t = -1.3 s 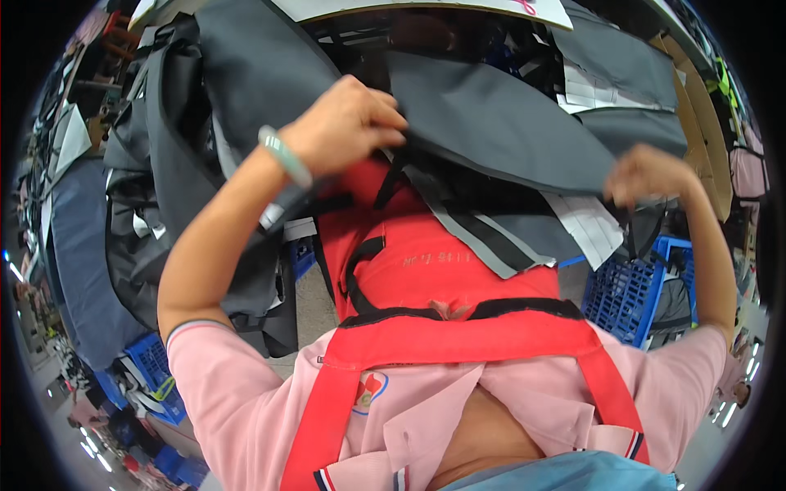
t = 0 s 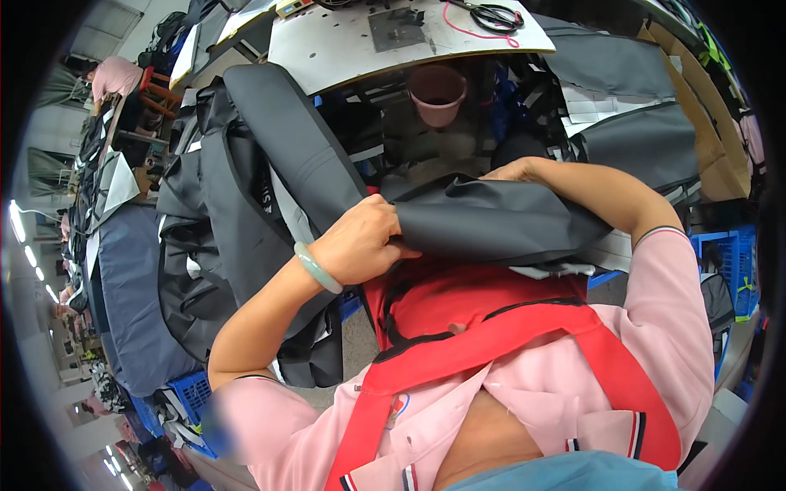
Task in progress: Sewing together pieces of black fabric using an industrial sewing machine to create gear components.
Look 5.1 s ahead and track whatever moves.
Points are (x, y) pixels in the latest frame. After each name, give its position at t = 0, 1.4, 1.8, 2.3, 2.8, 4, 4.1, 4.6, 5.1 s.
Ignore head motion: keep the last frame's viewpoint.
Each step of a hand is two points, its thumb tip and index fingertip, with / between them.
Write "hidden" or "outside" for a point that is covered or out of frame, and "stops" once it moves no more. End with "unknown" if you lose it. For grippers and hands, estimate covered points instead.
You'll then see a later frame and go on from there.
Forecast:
black fabric bag panel: (504, 223) (484, 185) (470, 129) (478, 135) (476, 132) (626, 175) (619, 168) (623, 141) (623, 141)
black fabric bag panel: (295, 153) (274, 125) (316, 109) (296, 93) (291, 92) (288, 136) (288, 136) (288, 136) (322, 162)
left hand: (412, 251)/(421, 240) (382, 122)/(379, 115) (384, 8)/(387, 7) (378, 13)/(378, 12) (375, 2)/outside (368, 165)/(367, 162) (368, 171)/(366, 167) (412, 210)/(413, 205) (466, 232)/(465, 225)
right hand: (472, 200)/(459, 202) (413, 116)/(416, 113) (405, 6)/(404, 7) (401, 10)/(404, 10) outside (695, 196)/(698, 210) (659, 206)/(671, 215) (517, 118)/(505, 110) (287, 92)/(310, 67)

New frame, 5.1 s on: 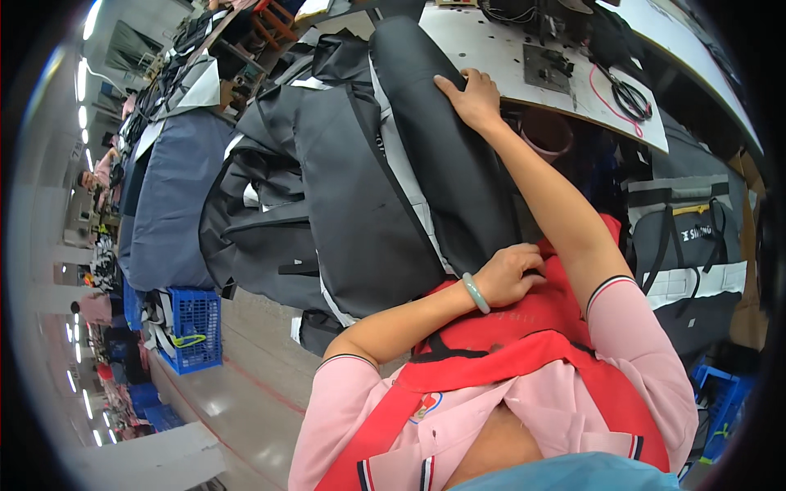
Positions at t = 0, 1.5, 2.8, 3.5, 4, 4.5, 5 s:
black fabric bag panel: (448, 160) (516, 242) (530, 131) (541, 149) (544, 129) (536, 126) (535, 121)
left hand: (540, 280)/(542, 273) (495, 186)/(476, 182) (556, 96)/(550, 95) (554, 93)/(552, 90) (555, 70)/(548, 62) (547, 57)/(541, 54) (548, 52)/(539, 47)
right hand: (432, 77)/(458, 63) (565, 155)/(556, 144) (544, 221)/(545, 215) (575, 69)/(563, 68) (566, 68)/(563, 68) (560, 56)/(559, 57) (563, 50)/(560, 52)

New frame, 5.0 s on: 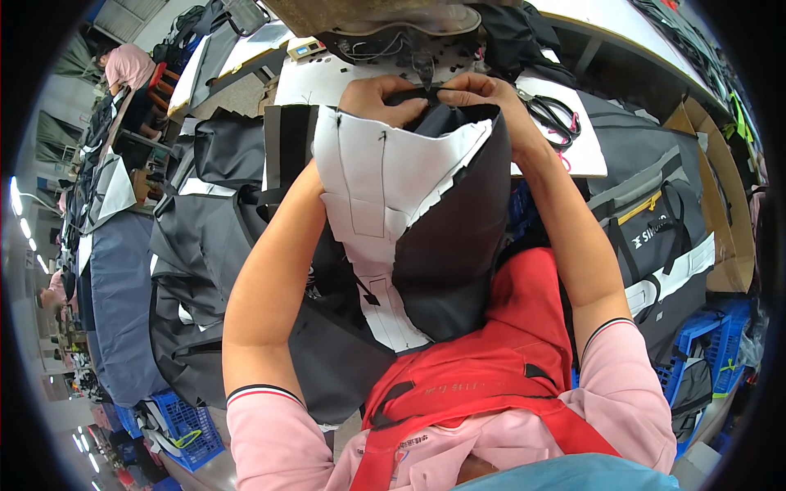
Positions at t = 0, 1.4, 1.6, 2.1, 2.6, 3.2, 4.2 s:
black fabric bag panel: (418, 221) hidden (581, 258) (553, 319) (538, 323) (545, 341) (538, 250)
black fabric bag panel: (332, 356) (297, 314) (297, 303) (292, 284) (286, 285) (346, 270) (347, 212)
left hand: (423, 105)/(413, 96) (354, 343)/(352, 321) (395, 334)/(402, 316) (421, 341)/(422, 324) (416, 334)/(416, 326) (447, 206)/(448, 193) (417, 98)/(414, 90)

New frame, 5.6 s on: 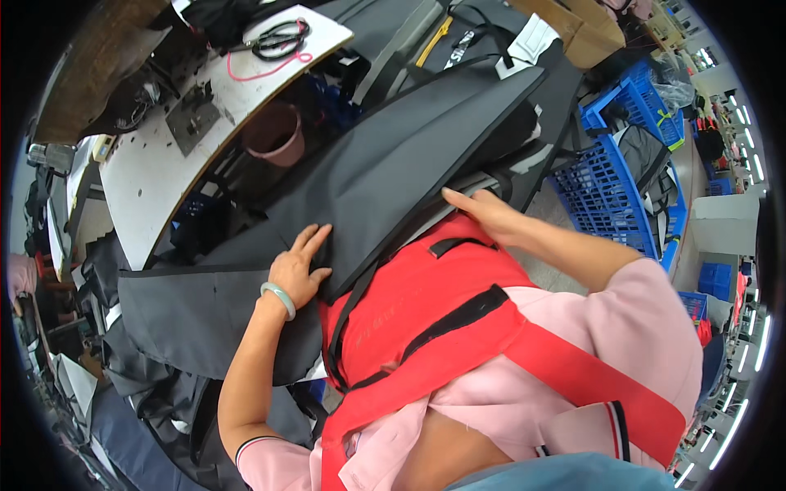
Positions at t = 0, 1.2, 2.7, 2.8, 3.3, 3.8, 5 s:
black fabric bag panel: (411, 172) (489, 64) (475, 49) stops
black fabric bag panel: (215, 319) (245, 320) (236, 280) (232, 263) (229, 250) (231, 244) (264, 370)
left hand: (325, 270)/(327, 227) (260, 322)/(256, 311) (193, 153)/(196, 150) (184, 142)/(188, 138) (164, 123)/(173, 119) (152, 118)/(162, 112) (191, 369)/(181, 364)
right hand: (451, 197)/(453, 206) (487, 71)/(491, 57) (204, 122)/(219, 127) (195, 115)/(206, 121) (174, 100)/(183, 107) (184, 83)/(185, 81) (261, 292)/(242, 285)

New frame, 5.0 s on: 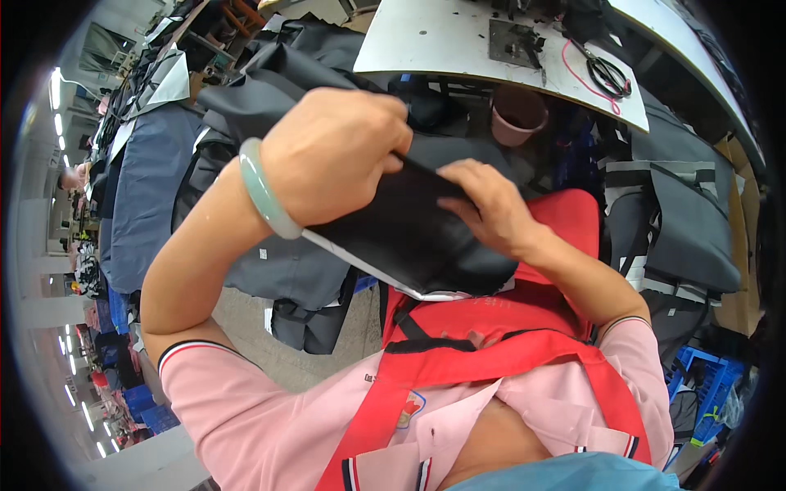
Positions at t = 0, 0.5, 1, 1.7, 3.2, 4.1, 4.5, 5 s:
black fabric bag panel: (411, 233) (434, 182) (468, 190) (509, 149) (521, 234) (714, 156) (688, 163) (675, 164)
left hand: (384, 163)/(382, 151) (366, 154)/(368, 141) (483, 135)/(507, 120) (521, 41)/(527, 50) (577, 183)/(571, 191) (504, 235)/(506, 240) (496, 233)/(498, 237) (509, 231)/(511, 234)
right hand: (464, 191)/(456, 171) (519, 128)/(507, 113) (518, 177)/(530, 173) (544, 58)/(539, 58) (528, 169)/(518, 179) unknown

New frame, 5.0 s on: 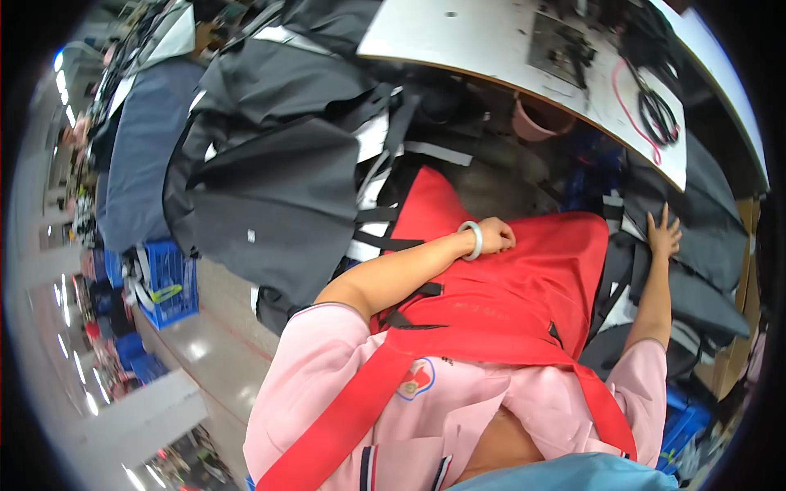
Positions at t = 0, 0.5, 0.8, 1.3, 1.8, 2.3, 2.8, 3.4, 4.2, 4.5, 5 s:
black fabric bag panel: (282, 203) (282, 203) (266, 229) (197, 313) (449, 223) (470, 137) (476, 126) (393, 232) (451, 248) (516, 258) (548, 202)
left hand: (510, 243)/(511, 245) (466, 245)/(473, 240) (341, 218)/(343, 209) (367, 286)/(372, 278) (545, 54)/(541, 46) (552, 11)/(551, 8) (557, 13)/(554, 12) (284, 138)/(280, 132) (506, 103)/(478, 101) (632, 95)/(600, 78) (595, 65)/(579, 72)
right hand: (650, 215)/(667, 203) (603, 228)/(600, 217) (590, 214)/(587, 204) (373, 298)/(356, 235) (546, 124)/(526, 128) (576, 61)/(562, 64) (575, 64)/(562, 70) (577, 174)/(578, 168) (567, 152)/(559, 136) (661, 159)/(629, 84) (589, 117)/(587, 101)

